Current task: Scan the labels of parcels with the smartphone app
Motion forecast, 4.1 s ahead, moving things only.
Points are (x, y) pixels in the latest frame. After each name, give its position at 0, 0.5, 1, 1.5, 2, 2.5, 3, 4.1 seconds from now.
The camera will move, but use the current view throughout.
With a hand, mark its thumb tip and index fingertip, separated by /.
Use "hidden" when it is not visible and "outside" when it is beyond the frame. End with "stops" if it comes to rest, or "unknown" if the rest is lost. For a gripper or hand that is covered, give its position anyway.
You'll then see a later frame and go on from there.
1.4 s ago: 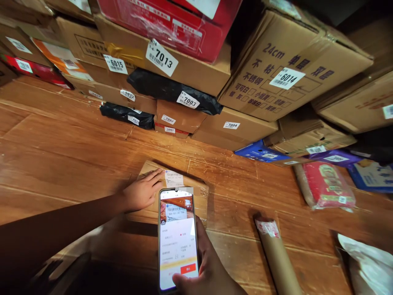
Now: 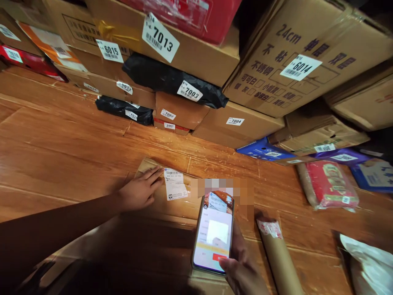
smartphone with lit screen: (214, 232) (200, 211) (197, 204) (196, 205) (197, 205) (196, 205) (197, 208) (199, 205)
left hand: (153, 195)/(163, 181) (157, 192)/(170, 180) (172, 178)/(172, 169) (173, 178)/(170, 170) (175, 177)/(170, 171) (174, 176)/(171, 170) (174, 177)/(171, 172) (169, 177)/(173, 172)
right hand: (221, 256)/(218, 209) (205, 221)/(206, 198) (201, 212)/(202, 194) (200, 213)/(200, 196) (199, 213)/(201, 194) (199, 215)/(201, 196) (198, 222)/(201, 200) (198, 224)/(202, 195)

